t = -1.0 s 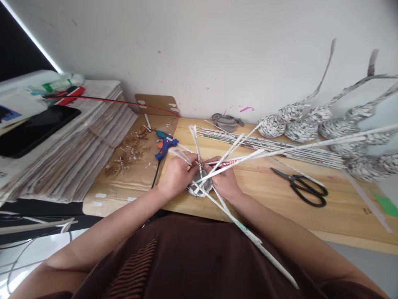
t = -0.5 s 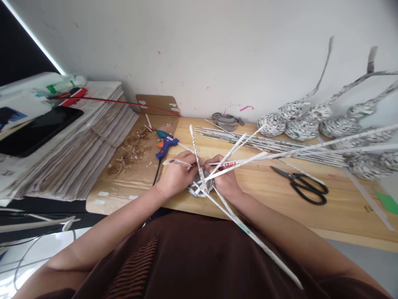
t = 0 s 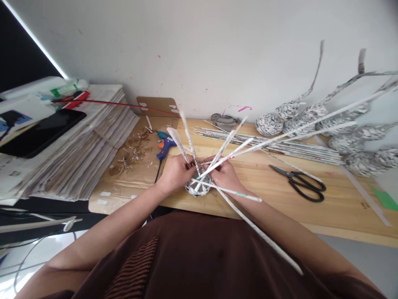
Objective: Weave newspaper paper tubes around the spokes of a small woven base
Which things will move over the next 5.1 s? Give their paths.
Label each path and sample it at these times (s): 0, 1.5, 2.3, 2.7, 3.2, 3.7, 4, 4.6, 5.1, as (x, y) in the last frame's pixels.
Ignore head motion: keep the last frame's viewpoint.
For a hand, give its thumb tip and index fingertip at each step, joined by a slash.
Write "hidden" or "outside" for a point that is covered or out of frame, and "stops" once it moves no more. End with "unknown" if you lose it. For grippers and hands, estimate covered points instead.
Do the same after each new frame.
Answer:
woven newspaper base with paper tube spokes: (199, 183) (206, 188) (203, 186) (201, 185) (202, 186) stops
left hand: (198, 165)/(201, 164) (195, 176)/(199, 177) (200, 172)/(204, 172) (197, 172)/(201, 177) (200, 171)/(202, 167) (200, 171)/(204, 172) (198, 171)/(201, 174) (202, 171)/(206, 172) (201, 173)/(205, 175)
right hand: (201, 166)/(203, 164) (213, 163)/(211, 169) (205, 169)/(206, 164) (200, 174)/(205, 168) (207, 167)/(206, 169) (206, 172)/(208, 171) (206, 172)/(206, 169) (206, 171)/(206, 169) (208, 168)/(207, 171)

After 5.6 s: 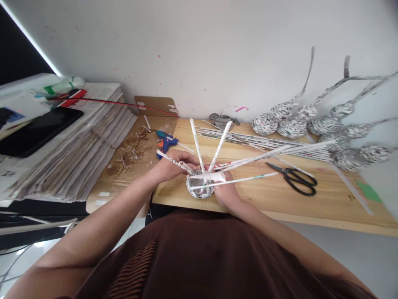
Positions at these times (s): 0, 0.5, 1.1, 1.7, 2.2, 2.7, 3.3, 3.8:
woven newspaper base with paper tube spokes: (200, 184) (198, 187) (201, 185) (205, 187) stops
left hand: (197, 168)/(198, 168) (202, 170)/(200, 170) (201, 168)/(199, 166) (201, 174)/(199, 173) (201, 175)/(202, 175) (202, 175)/(205, 176) (211, 176)/(209, 175) (207, 174)/(205, 174)
right hand: (205, 169)/(205, 171) (204, 168)/(203, 170) (207, 169)/(208, 171) (221, 161)/(222, 155) (214, 182)/(210, 172) (212, 175)/(209, 170) (209, 174)/(210, 174) (212, 173)/(208, 173)

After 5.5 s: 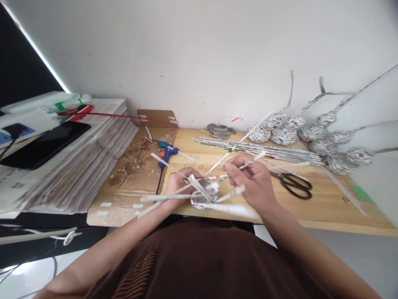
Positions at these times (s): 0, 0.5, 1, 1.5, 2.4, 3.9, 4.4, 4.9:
right hand: (222, 168)/(226, 176) (215, 182)/(215, 184) (217, 182)/(219, 177) (216, 185)/(210, 188) unknown

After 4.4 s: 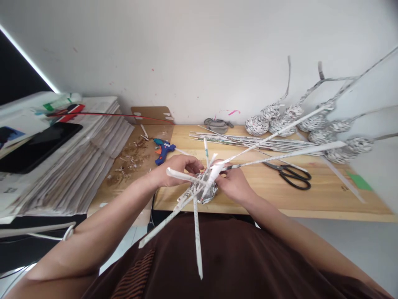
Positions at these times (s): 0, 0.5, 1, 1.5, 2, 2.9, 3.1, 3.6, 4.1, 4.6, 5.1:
left hand: (201, 181)/(202, 174) (197, 178)/(199, 176) (197, 177)/(199, 180) (197, 177)/(197, 180) (198, 176)/(198, 177) (195, 176)/(198, 175) (194, 176)/(198, 175) (198, 177)/(201, 173) unknown
right hand: (208, 173)/(207, 173) (205, 173)/(203, 176) (206, 175)/(206, 178) (207, 191)/(199, 189) (213, 166)/(213, 166) (213, 183)/(210, 180) (210, 185)/(207, 174) (210, 187)/(204, 176) (210, 189)/(203, 180) (212, 187)/(206, 180) (208, 175)/(209, 181)

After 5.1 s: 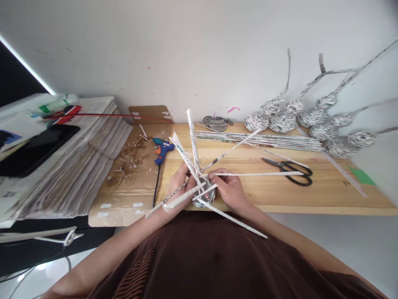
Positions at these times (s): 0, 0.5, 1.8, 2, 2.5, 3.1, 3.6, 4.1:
left hand: (198, 173)/(198, 172) (199, 178)/(201, 177) (198, 175)/(199, 174) (199, 176)/(198, 173) (197, 176)/(202, 177) (197, 178)/(203, 176) (203, 178)/(203, 174) (207, 178)/(205, 177)
right hand: (208, 174)/(209, 179) (208, 176)/(210, 180) (207, 173)/(208, 176) (219, 164)/(217, 169) (214, 169)/(216, 171) (212, 180)/(209, 174) (211, 178)/(207, 177) (210, 180)/(208, 178)

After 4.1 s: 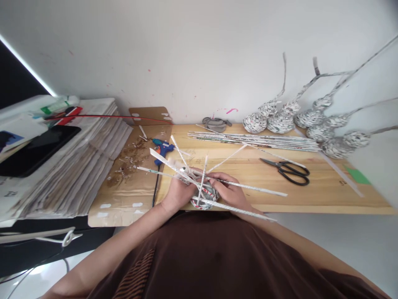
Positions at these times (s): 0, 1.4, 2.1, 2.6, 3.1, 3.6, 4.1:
woven newspaper base with paper tube spokes: (204, 194) (200, 193) (200, 190) (200, 190) (200, 184) stops
left hand: (206, 178)/(204, 177) (199, 177)/(199, 176) (196, 175)/(197, 174) (195, 175)/(198, 175) (195, 179)/(201, 170) (189, 188)/(197, 176) (189, 182)/(199, 178)
right hand: (209, 180)/(207, 178) (216, 180)/(215, 189) (215, 172)/(217, 172) (210, 198)/(206, 182) (208, 186)/(207, 172) (208, 182)/(204, 173) (197, 194)/(196, 177)

